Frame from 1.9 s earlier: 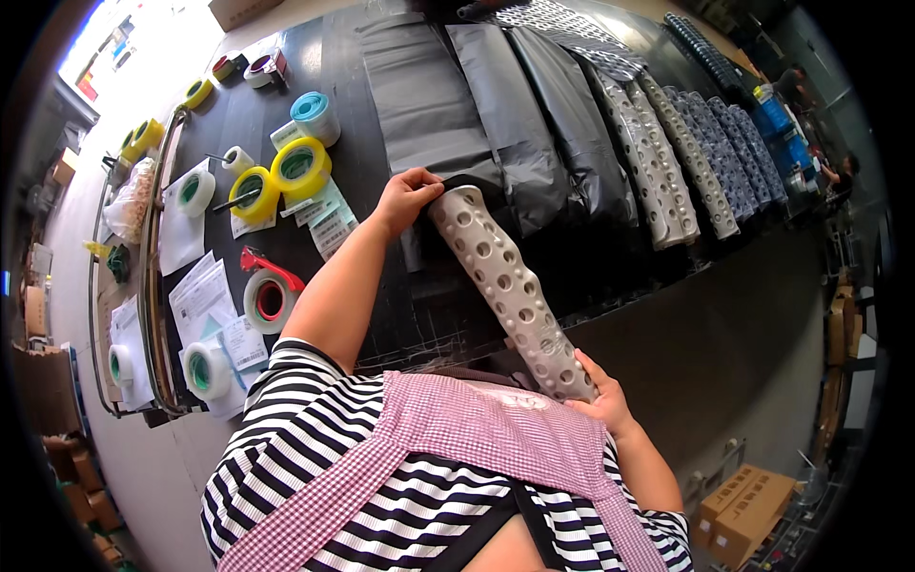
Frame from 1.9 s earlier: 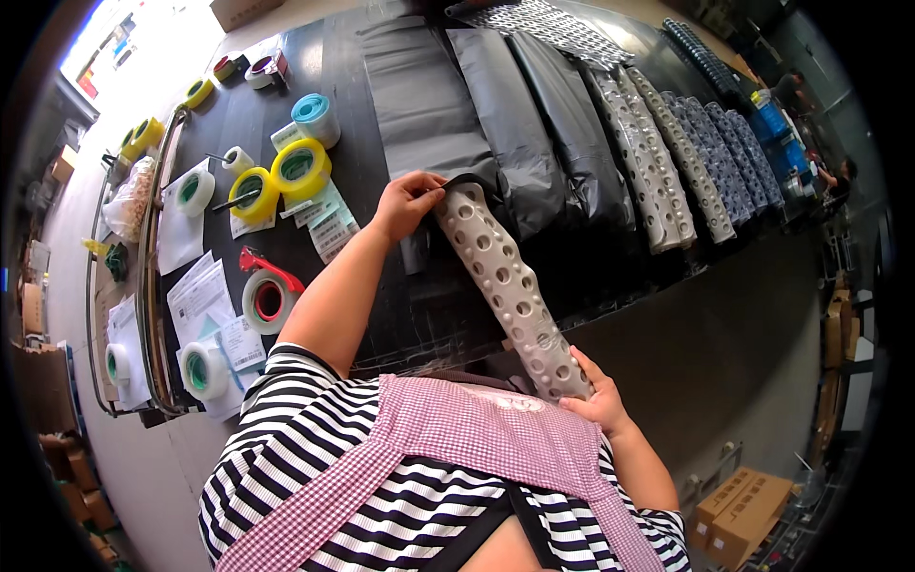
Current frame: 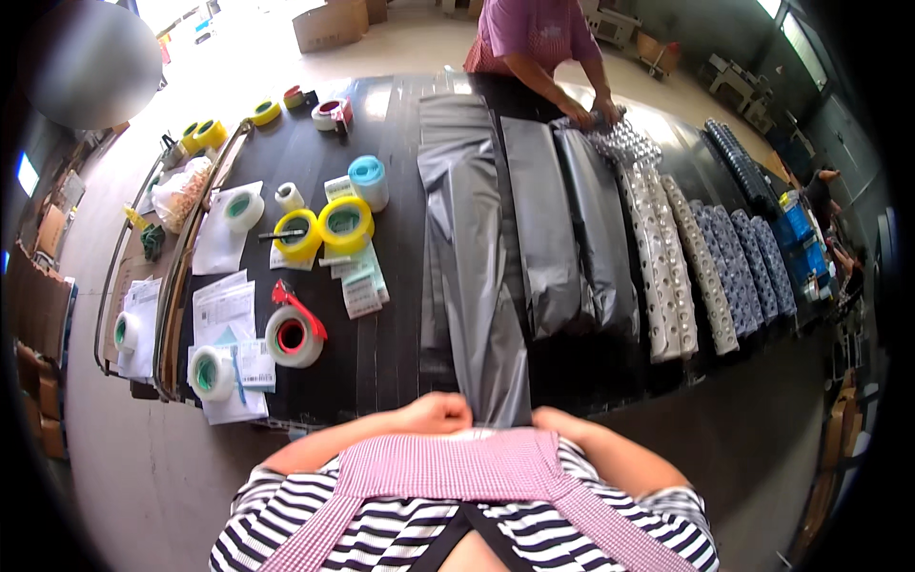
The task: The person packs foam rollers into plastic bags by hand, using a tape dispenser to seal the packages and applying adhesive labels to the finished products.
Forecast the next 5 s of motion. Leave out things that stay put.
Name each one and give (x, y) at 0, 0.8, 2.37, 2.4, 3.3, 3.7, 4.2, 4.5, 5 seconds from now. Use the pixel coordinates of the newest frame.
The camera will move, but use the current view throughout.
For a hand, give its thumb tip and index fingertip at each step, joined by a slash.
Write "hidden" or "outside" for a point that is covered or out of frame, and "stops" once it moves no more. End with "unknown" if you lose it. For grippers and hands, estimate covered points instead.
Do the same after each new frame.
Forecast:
gray plastic mailer bag: (476, 272) (480, 291) (468, 263) (468, 262) (468, 282) (473, 289) (468, 277) (491, 280) (582, 235)
left hand: (469, 430)/(465, 429) (447, 402)/(439, 391) (431, 353)/(456, 328) (429, 351)/(452, 323) (444, 380)/(447, 379) (449, 341)/(431, 356) (457, 347)/(457, 310) (449, 350)/(459, 329) (470, 353)/(477, 327)
right hand: (520, 436)/(513, 437) (517, 411)/(515, 414) (519, 349)/(514, 346) (521, 349)/(517, 345) (511, 364)/(503, 368) (526, 358)/(541, 375) (460, 340)/(503, 296) (504, 328)/(516, 285) (635, 270)/(648, 252)

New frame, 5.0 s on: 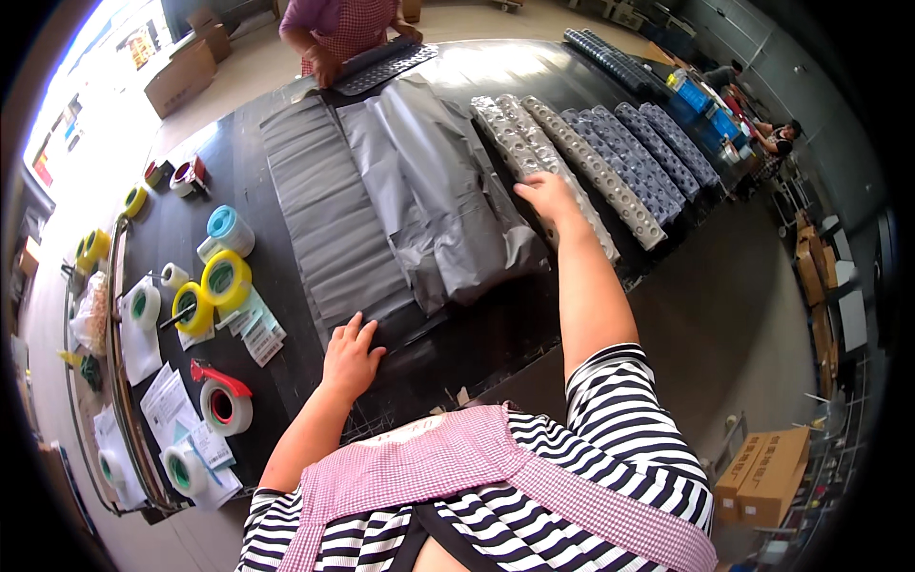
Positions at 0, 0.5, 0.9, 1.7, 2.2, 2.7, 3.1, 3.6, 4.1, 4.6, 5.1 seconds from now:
beige dimpled roller: (532, 169) (537, 204) (552, 266) (549, 272) (549, 272) (551, 261) (544, 268) (544, 268) (544, 268) (544, 268) (546, 282)
red tape dispenser: (223, 400) (223, 400) (223, 400) (223, 400) (223, 400) (223, 400) (224, 400) (298, 392) (487, 423) (606, 430) (608, 408)
left hand: (379, 352)/(374, 324) (370, 344)/(368, 322) (365, 343)/(365, 320) (359, 345)/(359, 321) (336, 326)/(344, 303) (353, 331)/(355, 314) (259, 413)/(237, 410) (332, 431)/(314, 412) (453, 359)/(463, 368) (546, 282)/(546, 285) (549, 263)/(545, 258)
right hand: (512, 202)/(522, 178) (568, 241)/(560, 224) (606, 303)/(553, 309) (596, 296)/(558, 298) (596, 295)/(562, 297) (575, 301)/(575, 289) (509, 307)/(502, 288) (330, 413)/(322, 354) (492, 447)/(514, 409) (590, 464)/(606, 436) (593, 445)/(611, 408)

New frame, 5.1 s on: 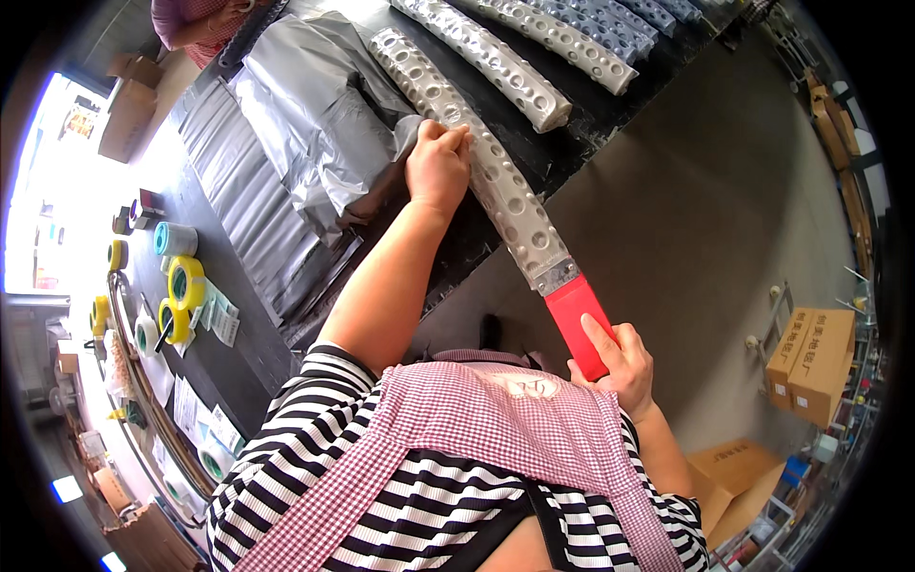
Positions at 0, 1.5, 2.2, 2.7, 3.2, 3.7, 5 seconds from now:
beige dimpled roller: (482, 160) (477, 156) (474, 167) (467, 120) (467, 120) (489, 126) (515, 142)
red tape dispenser: (579, 320) (612, 363) (629, 309) (558, 278) (258, 373) (224, 382) (209, 388)
left hand: (472, 137)/(468, 132) (572, 272)/(570, 225) (539, 286)/(530, 220) (496, 280)/(513, 245) (251, 391)/(236, 372) (213, 388)/(212, 390) (301, 277)/(293, 256)
right hand: (578, 364)/(588, 317) (621, 365)/(617, 340) (646, 321)/(650, 286) (612, 274)/(552, 248) (399, 253)/(393, 189) (511, 207)/(538, 138) (550, 217)/(541, 180)

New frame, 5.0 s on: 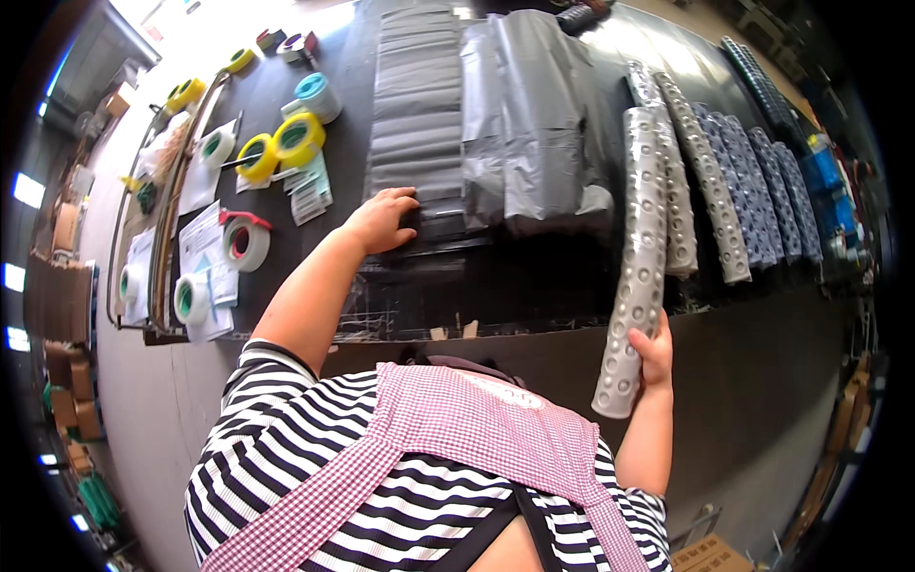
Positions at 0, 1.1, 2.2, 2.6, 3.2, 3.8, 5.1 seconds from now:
beige dimpled roller: (640, 260) (469, 279) (421, 225) (421, 225) hidden hidden hidden
gray plastic mailer bag: (419, 122) (394, 90) (418, 71) (415, 150) (413, 140) (406, 192) (402, 153)
left hand: (406, 226)/(412, 204) (404, 170)/(404, 167) (382, 116)/(391, 118) (390, 274)/(386, 277) (392, 268)/(375, 233) (440, 321)/(441, 307) (365, 259)/(373, 252)
right hand: (631, 334)/(639, 301) (466, 409)/(498, 359) (448, 122)/(460, 100) (458, 296)/(467, 300) (443, 301)/(447, 316) (457, 321)/(447, 326) (443, 262)/(439, 254)

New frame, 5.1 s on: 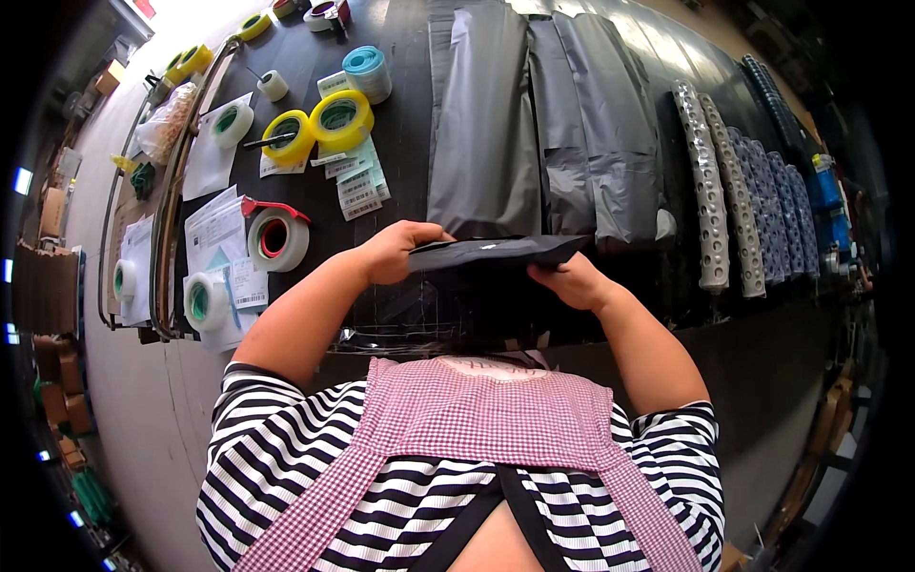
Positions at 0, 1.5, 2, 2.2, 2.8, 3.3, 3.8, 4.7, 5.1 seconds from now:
beige dimpled roller: (706, 186) (706, 186) (706, 186) (708, 144) (710, 214) (723, 248) (754, 245) (728, 270) (572, 244)
gray plastic mailer bag: (486, 150) (634, 133) (668, 145) (683, 157) stops
left hand: (440, 262)/(446, 254) (429, 236)/(430, 223) (456, 243)/(472, 209) (450, 243)/(466, 213) (447, 240)/(461, 209) unknown
right hand: (527, 272)/(518, 262) (649, 194)/(635, 154) (665, 179)/(681, 154) (687, 196)/(702, 179) (728, 230)/(706, 225) (731, 264)/(712, 258) (760, 265)/(742, 244) (732, 296)/(719, 256) (584, 372)/(603, 308)

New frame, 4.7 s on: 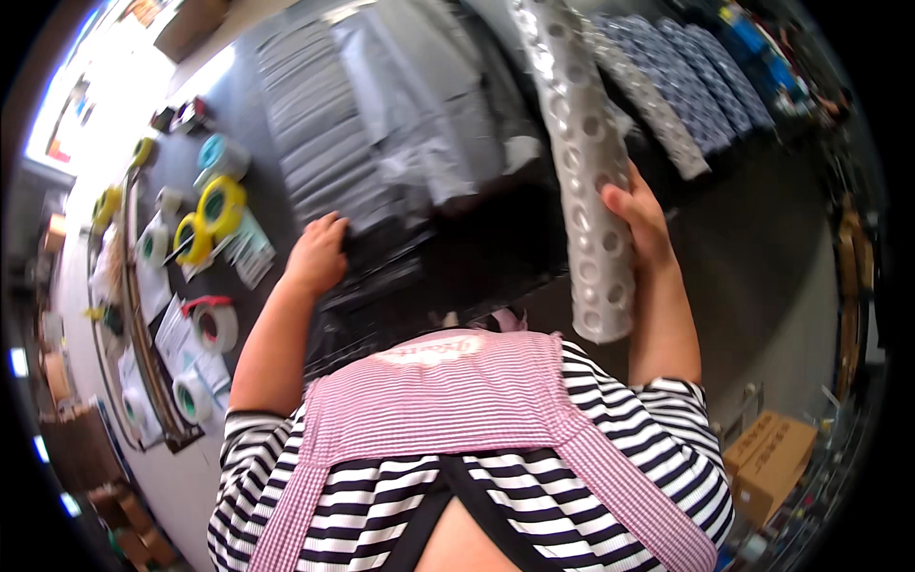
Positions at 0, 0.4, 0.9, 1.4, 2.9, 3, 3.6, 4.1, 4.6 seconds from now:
beige dimpled roller: (586, 164) (389, 232) (397, 271) (397, 285) (334, 254) (334, 254) hidden hidden hidden
gray plastic mailer bag: (326, 136) (326, 136) (304, 125) (305, 120) (311, 105) (314, 119) (298, 155) (325, 181) (324, 201)
left hand: (333, 254)/(338, 222) (346, 238)/(344, 224) (345, 215)/(348, 215) (326, 199)/(329, 200) (292, 160)/(291, 156) (288, 183)/(290, 178) (322, 255)/(317, 249) (347, 301)/(330, 302) (424, 301)/(420, 289)
right hand: (608, 191)/(586, 151) (472, 346)/(474, 272) (472, 392)/(479, 326) (488, 406)/(491, 344) (364, 146)/(369, 143) (369, 166)/(372, 164) (388, 282)/(386, 283) (433, 283)/(445, 287) (433, 296)/(430, 296)

